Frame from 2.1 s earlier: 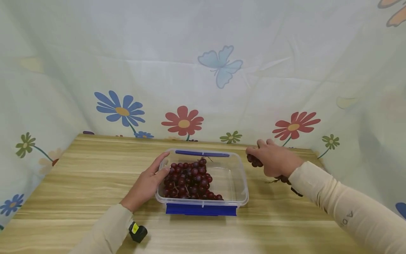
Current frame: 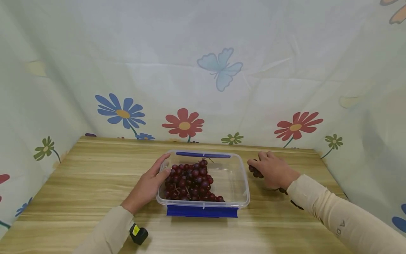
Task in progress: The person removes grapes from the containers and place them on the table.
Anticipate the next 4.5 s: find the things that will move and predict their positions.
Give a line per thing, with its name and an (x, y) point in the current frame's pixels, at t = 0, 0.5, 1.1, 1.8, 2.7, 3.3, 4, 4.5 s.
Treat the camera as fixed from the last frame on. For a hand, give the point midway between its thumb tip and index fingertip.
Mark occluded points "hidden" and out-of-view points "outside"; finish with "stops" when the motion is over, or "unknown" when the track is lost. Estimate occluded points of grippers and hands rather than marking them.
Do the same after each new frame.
right hand: (251, 170) (251, 169) (250, 169) (250, 169) (245, 171) (241, 171) (243, 168) (245, 166)

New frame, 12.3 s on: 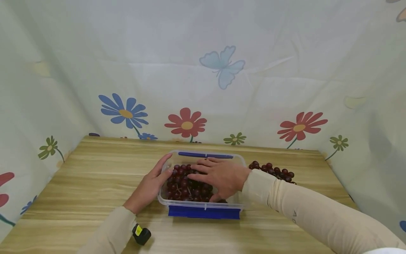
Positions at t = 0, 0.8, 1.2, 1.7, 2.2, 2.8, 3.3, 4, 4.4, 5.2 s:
red grape bunch with long stem: (203, 186) (204, 187) (205, 186) (207, 188) (208, 188) (209, 189) (210, 189) (212, 189) (213, 189) (215, 188)
right hand: (194, 188) (195, 189) (198, 187) (202, 185) (202, 189) (203, 190) (204, 190) (206, 189) (206, 192) (209, 190)

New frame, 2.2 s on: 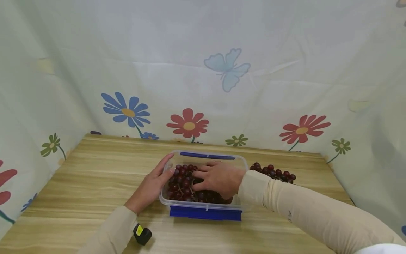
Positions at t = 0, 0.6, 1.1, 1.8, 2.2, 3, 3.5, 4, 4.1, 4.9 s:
red grape bunch with long stem: (209, 189) (210, 190) (211, 190) (213, 190) (214, 190) (216, 189) (219, 187) (221, 183) (222, 182) (228, 174)
right hand: (204, 190) (204, 190) (205, 191) (207, 190) (207, 192) (210, 191) (211, 183) (213, 176) (214, 175) (221, 167)

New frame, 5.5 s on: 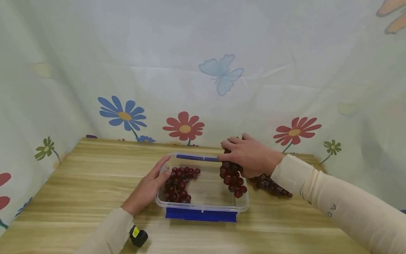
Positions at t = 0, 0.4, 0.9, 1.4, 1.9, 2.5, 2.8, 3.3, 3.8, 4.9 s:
red grape bunch with long stem: (233, 171) (240, 167) (252, 165) (261, 165) (264, 174) (263, 175) (263, 176) (264, 178) (267, 180) (270, 196)
right hand: (225, 165) (234, 162) (246, 159) (254, 158) (257, 167) (255, 167) (255, 167) (257, 171) (261, 172) (263, 185)

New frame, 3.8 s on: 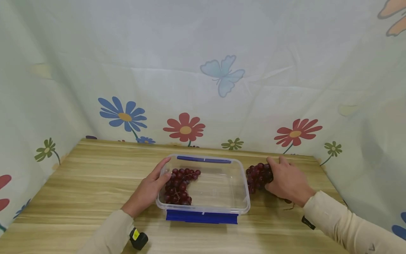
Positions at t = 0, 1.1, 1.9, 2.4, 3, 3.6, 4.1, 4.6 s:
red grape bunch with long stem: (268, 182) (271, 198) (272, 201) stops
right hand: (262, 173) (264, 187) (263, 191) (264, 191) (260, 193) (261, 194) (260, 193) (255, 184)

